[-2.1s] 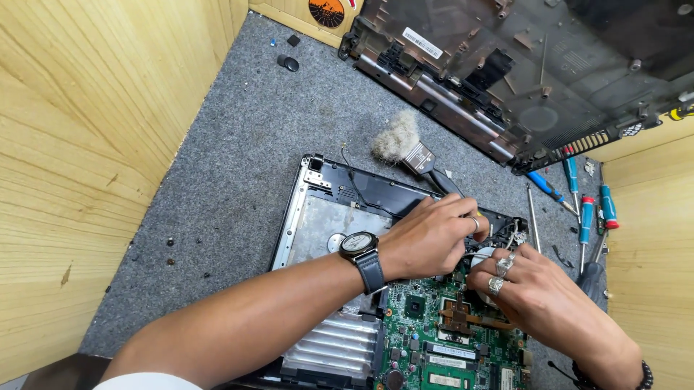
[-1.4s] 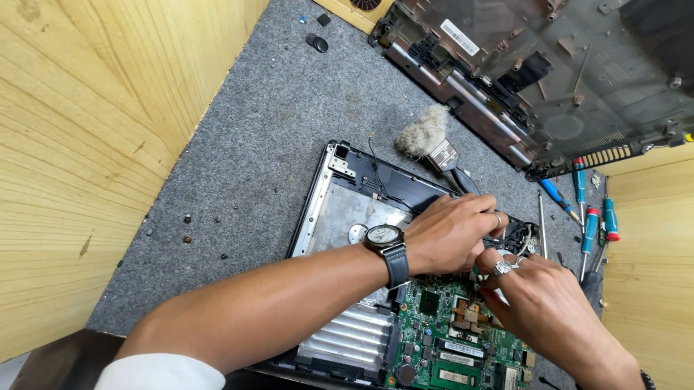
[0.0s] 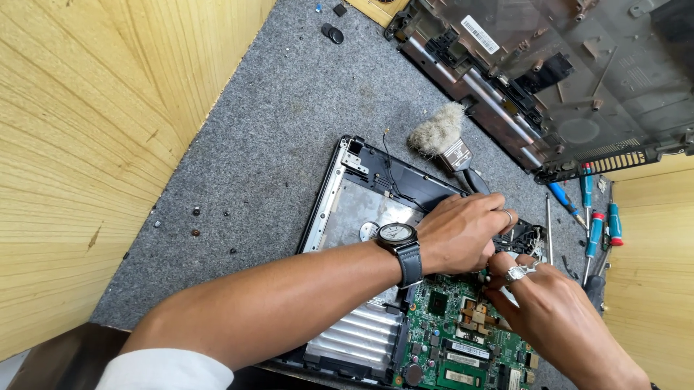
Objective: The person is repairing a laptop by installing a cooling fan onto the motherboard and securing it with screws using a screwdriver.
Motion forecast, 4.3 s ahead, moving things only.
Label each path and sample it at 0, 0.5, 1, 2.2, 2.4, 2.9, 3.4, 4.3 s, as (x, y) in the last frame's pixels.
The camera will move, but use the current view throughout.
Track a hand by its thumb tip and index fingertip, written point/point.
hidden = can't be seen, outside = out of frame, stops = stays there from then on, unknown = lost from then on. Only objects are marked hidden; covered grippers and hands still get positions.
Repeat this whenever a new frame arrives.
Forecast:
cooling fan with copper heat pipe: (510, 260) (507, 259) (508, 259) (505, 292) (504, 290) (504, 290) (508, 260) (503, 264)
left hand: (485, 239)/(502, 229) (486, 237)/(506, 226) (484, 239)/(503, 230) (490, 271)/(484, 269) (486, 272)/(485, 269) (493, 274)/(489, 265) (487, 240)/(489, 241) (480, 235)/(484, 236)
right hand: (493, 293)/(498, 272) (493, 292)/(498, 283) (498, 287)/(495, 284) (506, 274)/(531, 279) (503, 281)/(523, 279) (503, 275)/(505, 271) (521, 298)/(501, 277) (509, 285)/(492, 283)

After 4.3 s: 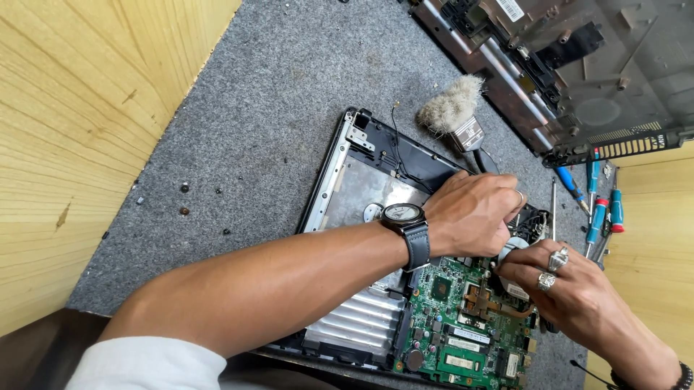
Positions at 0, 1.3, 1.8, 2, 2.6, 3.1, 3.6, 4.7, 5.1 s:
left hand: (490, 223)/(494, 224) (491, 232)/(497, 228) (491, 234)/(496, 229) (491, 235)/(496, 229) (491, 237)/(497, 231) (492, 236)/(498, 229) (489, 237)/(495, 232) (487, 234)/(495, 231) (489, 244)/(494, 240)
right hand: (517, 276)/(500, 273) (500, 279)/(505, 279) (500, 272)/(510, 278) (499, 273)/(508, 283) (492, 273)/(504, 285) (497, 271)/(504, 287) (503, 275)/(506, 291) (496, 282)/(498, 274) (494, 277)/(500, 276)

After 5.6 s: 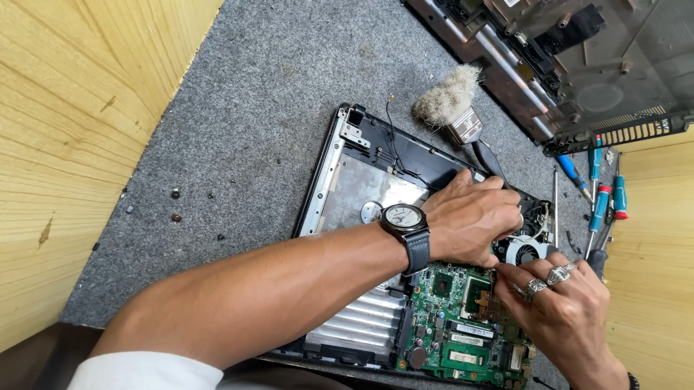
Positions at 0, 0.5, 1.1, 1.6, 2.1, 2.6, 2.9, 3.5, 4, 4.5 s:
left hand: (492, 266)/(494, 239) (493, 267)/(498, 237) (488, 236)/(495, 232) (492, 242)/(498, 232) (490, 242)/(494, 233) (495, 238)/(494, 231) (497, 225)/(494, 227) (497, 231)/(492, 232) stops
right hand: (495, 270)/(501, 270) (499, 276)/(500, 271) (496, 273)/(500, 270) (503, 273)/(499, 267) (497, 277)/(496, 270) (496, 275)/(495, 269) (497, 274)/(497, 268) (499, 278)/(516, 284) (502, 278)/(527, 285) (508, 282)/(505, 273)

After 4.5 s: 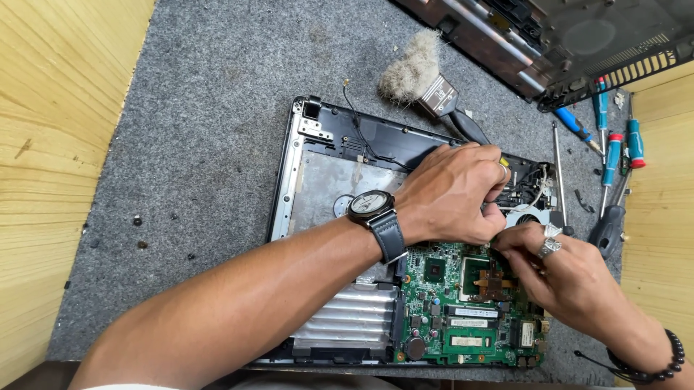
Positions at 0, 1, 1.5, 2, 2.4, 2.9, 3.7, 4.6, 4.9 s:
cooling fan with copper heat pipe: (526, 220) (533, 226) (535, 235) (531, 254) (517, 216) (521, 217) hidden hidden hidden
left hand: (486, 208)/(483, 204) (497, 246)/(493, 245) (500, 239)/(490, 240) (494, 226)/(510, 225) (497, 209)/(532, 183) (478, 184)/(522, 162) (495, 176)/(538, 145) (490, 172)/(528, 151) (493, 168)/(525, 156)
right hand: (509, 255)/(504, 247) (508, 253)/(532, 238) (513, 249)/(532, 232) (506, 259)/(533, 247) (510, 251)/(516, 244) (537, 253)/(493, 228) (509, 253)/(504, 250) (535, 252)/(507, 242) (528, 246)/(503, 237)

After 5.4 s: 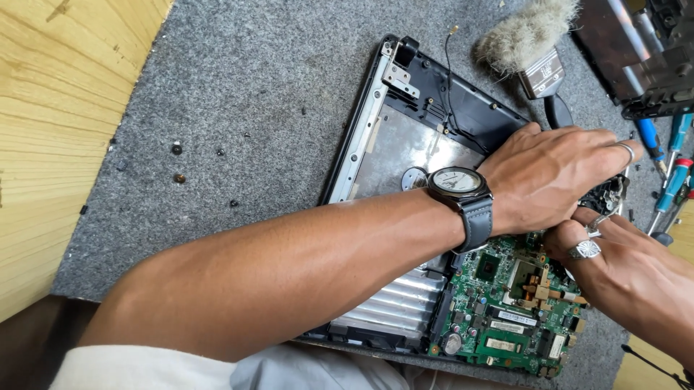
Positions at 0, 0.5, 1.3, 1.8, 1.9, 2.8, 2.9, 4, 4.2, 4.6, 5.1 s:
cooling fan with copper heat pipe: hidden hidden (583, 251) (607, 254) (608, 253) (601, 258) (605, 256) (617, 261) (614, 261) (622, 267) (620, 270)
left hand: (583, 167)/(634, 153) (588, 187)/(638, 152) (565, 178)/(614, 162) (587, 232)/(592, 235) (580, 244)/(578, 243) (573, 249)/(585, 249) (574, 248)/(584, 247) (578, 293)/(586, 264) (567, 294)/(579, 262) (570, 303)/(578, 264) (560, 301)/(578, 258)
right hand: (564, 233)/(562, 257) (560, 226)/(554, 257) (592, 243)/(634, 226) (578, 324)/(645, 226) (576, 312)/(636, 220) (565, 305)/(630, 228) (568, 304)/(632, 227) (558, 298)/(629, 227) (558, 304)/(624, 226) (571, 318)/(631, 233) (571, 320)/(631, 235)

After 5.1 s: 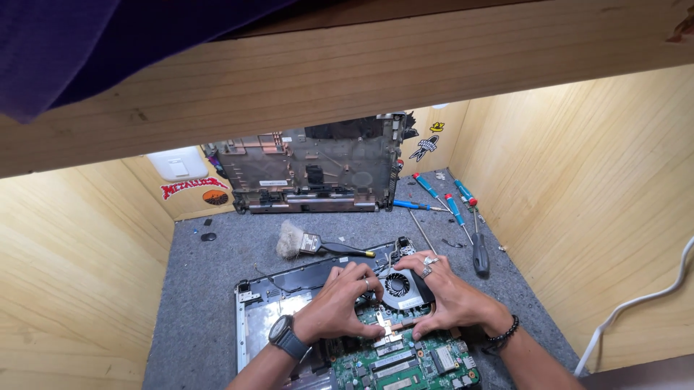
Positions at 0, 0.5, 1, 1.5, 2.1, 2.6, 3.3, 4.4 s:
cooling fan with copper heat pipe: (403, 291) (405, 290) (401, 293) (398, 287) (398, 286) (397, 286) (394, 288) (386, 289)
long black-handled screwdriver: (426, 238) (426, 238) (456, 247) (439, 268) (454, 271) (447, 290) (440, 291) (482, 243)
left hand: (385, 334)/(380, 303) (381, 335)/(377, 286) (382, 336)/(374, 270) (384, 333)/(375, 271) (383, 334)/(374, 275) (383, 334)/(375, 275) (386, 335)/(373, 276) (350, 280)/(346, 270)
right hand: (410, 339)/(396, 271) (477, 266)/(456, 258) (468, 261)/(459, 254) (443, 249)/(436, 242) (461, 246)/(461, 242) (450, 285)/(436, 280) (441, 284)/(425, 281) (481, 209)/(475, 209)

